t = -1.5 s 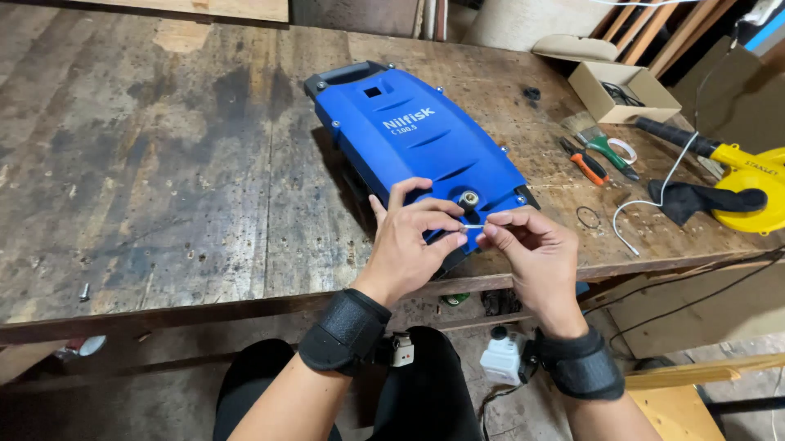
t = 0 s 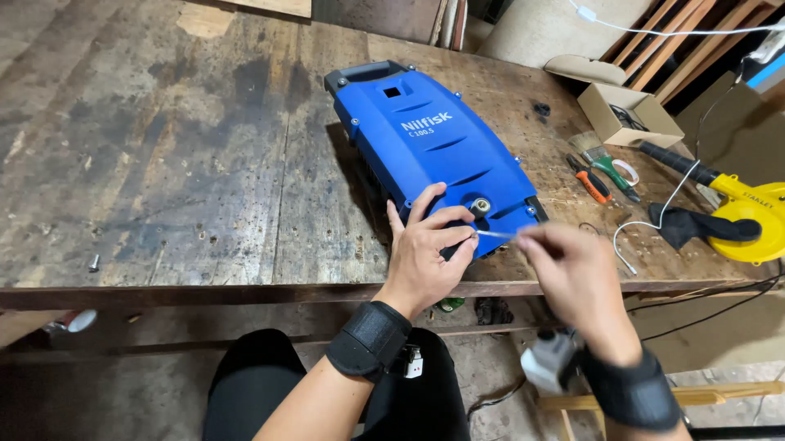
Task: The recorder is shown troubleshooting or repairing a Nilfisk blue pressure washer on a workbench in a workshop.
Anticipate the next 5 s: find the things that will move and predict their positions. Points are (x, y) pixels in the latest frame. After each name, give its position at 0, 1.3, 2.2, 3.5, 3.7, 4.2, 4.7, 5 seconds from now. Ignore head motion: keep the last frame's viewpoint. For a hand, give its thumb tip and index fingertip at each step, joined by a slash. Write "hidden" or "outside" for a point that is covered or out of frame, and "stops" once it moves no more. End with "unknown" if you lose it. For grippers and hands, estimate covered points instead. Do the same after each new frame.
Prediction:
silver hex key: (497, 234) (494, 260) (495, 225) (487, 221) (497, 234) (481, 254) (441, 234) hidden
right hand: (521, 242)/(520, 236) (508, 284)/(515, 278) (511, 220)/(512, 209) (497, 200)/(502, 198) (520, 243)/(524, 238) (494, 283)/(497, 270) (447, 219)/(444, 206) (447, 245)/(434, 225)

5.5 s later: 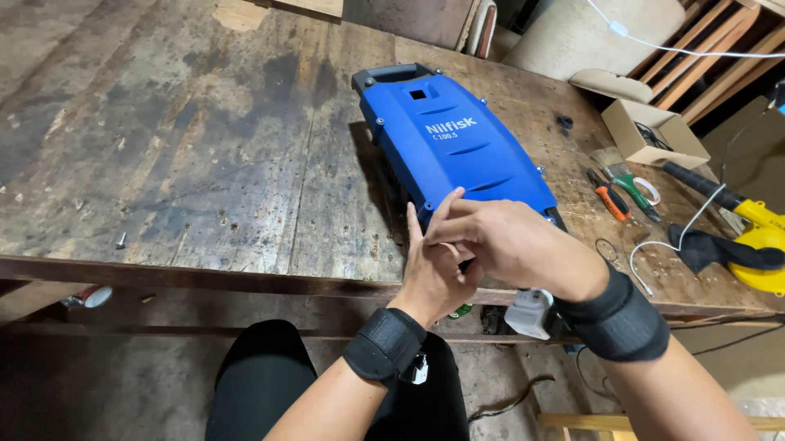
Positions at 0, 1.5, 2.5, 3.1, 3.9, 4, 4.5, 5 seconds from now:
silver hex key: hidden (503, 246) (493, 253) (495, 263) (491, 243) (491, 241) (489, 230) (507, 239)
left hand: (475, 263)/(481, 247) (489, 264)/(490, 252) (483, 253)/(485, 252) (482, 253)/(485, 253) (473, 253)/(471, 222) (480, 254)/(472, 240) (485, 256)/(487, 245) (486, 255)/(487, 246)
right hand: (467, 255)/(430, 240) (522, 252)/(513, 246) (497, 269)/(493, 245) (510, 300)/(495, 272) (441, 241)/(444, 207) (439, 226)/(443, 199) (491, 199)/(493, 194) (528, 240)/(532, 233)

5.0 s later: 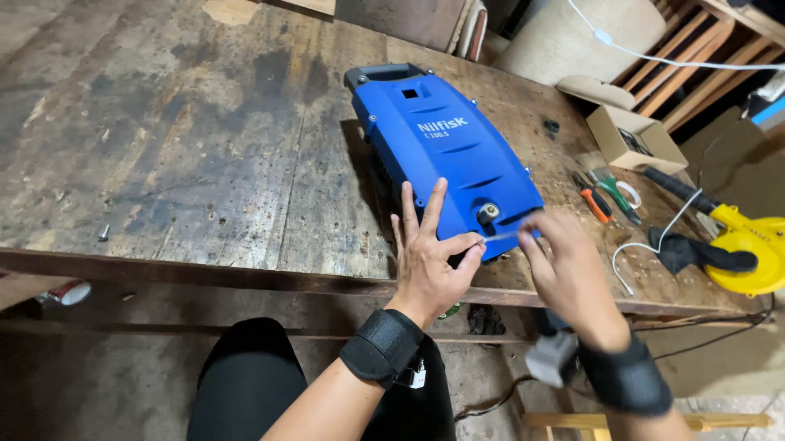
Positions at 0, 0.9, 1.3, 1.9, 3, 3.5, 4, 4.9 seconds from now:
silver hex key: (502, 236) (471, 244) (484, 243) (501, 241) (466, 259) (482, 246) (496, 234) (478, 264)
right hand: (522, 238)/(526, 231) (448, 246)/(464, 212) (460, 205)/(463, 194) (521, 250)/(524, 240) (457, 274)/(480, 219) (449, 206)/(452, 192) (514, 225)/(515, 217) (494, 296)/(488, 273)

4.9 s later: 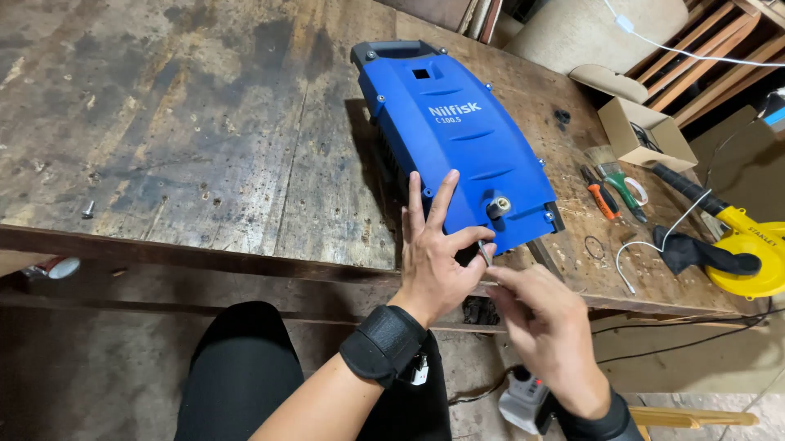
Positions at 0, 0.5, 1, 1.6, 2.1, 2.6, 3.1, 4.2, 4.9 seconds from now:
silver hex key: (486, 257) (502, 251) (492, 252) (490, 259) (470, 246) (484, 237) (496, 229) (501, 253) (501, 237)
right hand: (500, 292)/(496, 268) (512, 287)/(504, 263) (506, 284)/(500, 256) (488, 299)/(484, 256) (445, 262)/(472, 197) (440, 195)/(455, 172) (502, 193)/(505, 190) (501, 269)/(507, 253) (513, 247)/(511, 235)

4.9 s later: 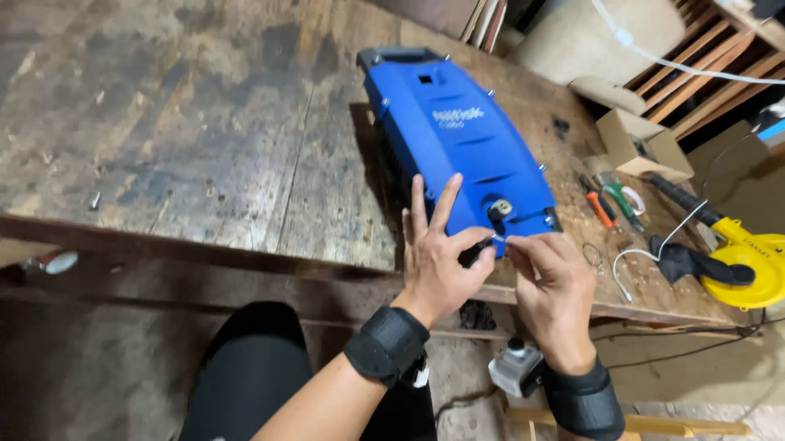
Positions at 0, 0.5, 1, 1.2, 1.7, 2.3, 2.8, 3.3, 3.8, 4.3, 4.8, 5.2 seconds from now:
blue Nilfisk pressure washer: (459, 142) (459, 142) (459, 142) (459, 142) (459, 142) (459, 142) (459, 142) (459, 142) (459, 142) (441, 156) (471, 140) (479, 110)
silver hex key: (502, 239) (501, 243) (493, 249) (499, 254) (501, 276) (471, 250) (517, 296) (556, 296) (536, 291) (510, 309) (524, 293) (527, 278)
left hand: (488, 254)/(490, 237) (490, 254)/(491, 240) (489, 252)/(490, 241) (485, 252)/(489, 242) (487, 259)/(494, 243) (491, 248)/(493, 238) (522, 271)/(523, 268) (570, 311)/(573, 294) (419, 71)/(453, 53) (404, 66)/(434, 38) (384, 96)/(403, 58) (344, 95)/(360, 75)
right hand: (514, 249)/(513, 237) (518, 265)/(512, 244) (505, 280)/(503, 248) (517, 295)/(507, 262) (506, 295)/(504, 242) (513, 297)/(528, 262) (567, 296)/(576, 277) (542, 297)/(543, 285) (546, 300)/(545, 291) (516, 314)/(514, 306) (530, 301)/(532, 293) (535, 284)/(536, 277)

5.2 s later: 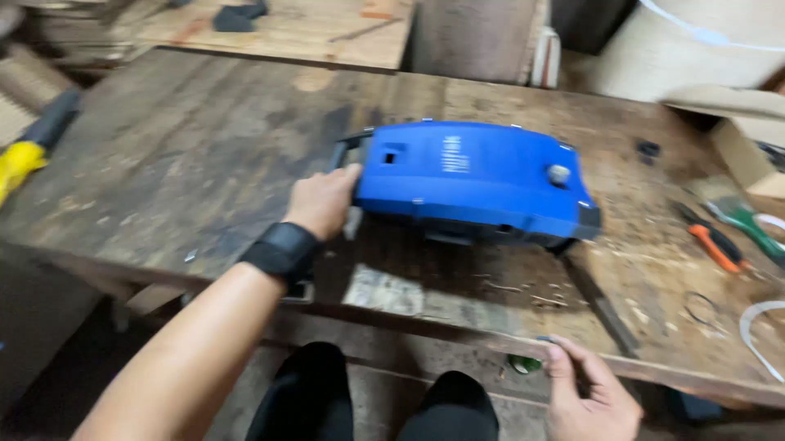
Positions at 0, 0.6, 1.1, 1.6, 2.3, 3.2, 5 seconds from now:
blue Nilfisk pressure washer: (469, 178) (462, 186) (462, 186) (464, 189) (477, 211) (476, 218) (476, 218)
silver hex key: (545, 341) (521, 339) (530, 340) (589, 225) (533, 293) stops
left hand: (341, 195)/(352, 177) (175, 255)/(177, 244) (211, 255)/(212, 250) (386, 241)/(385, 230) (471, 258)/(468, 256) (480, 262)/(476, 266) (451, 305)/(452, 295)
right hand: (554, 348)/(556, 339) (527, 344)/(531, 337) (535, 345)/(544, 336) (591, 231)/(592, 231) (537, 298)/(542, 297) (537, 292)/(543, 299) (531, 301)/(540, 303)

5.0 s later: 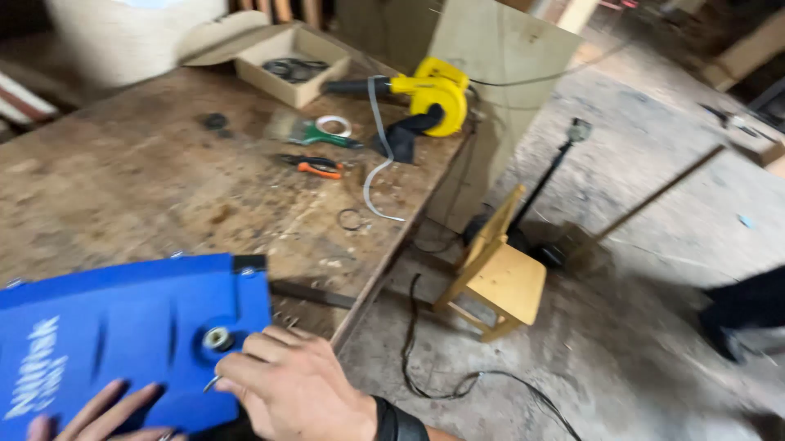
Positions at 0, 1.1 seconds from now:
silver hex key: (212, 383) outside
left hand: (180, 436)/(169, 428) outside
right hand: (225, 391)/(233, 383) outside/(133, 440)

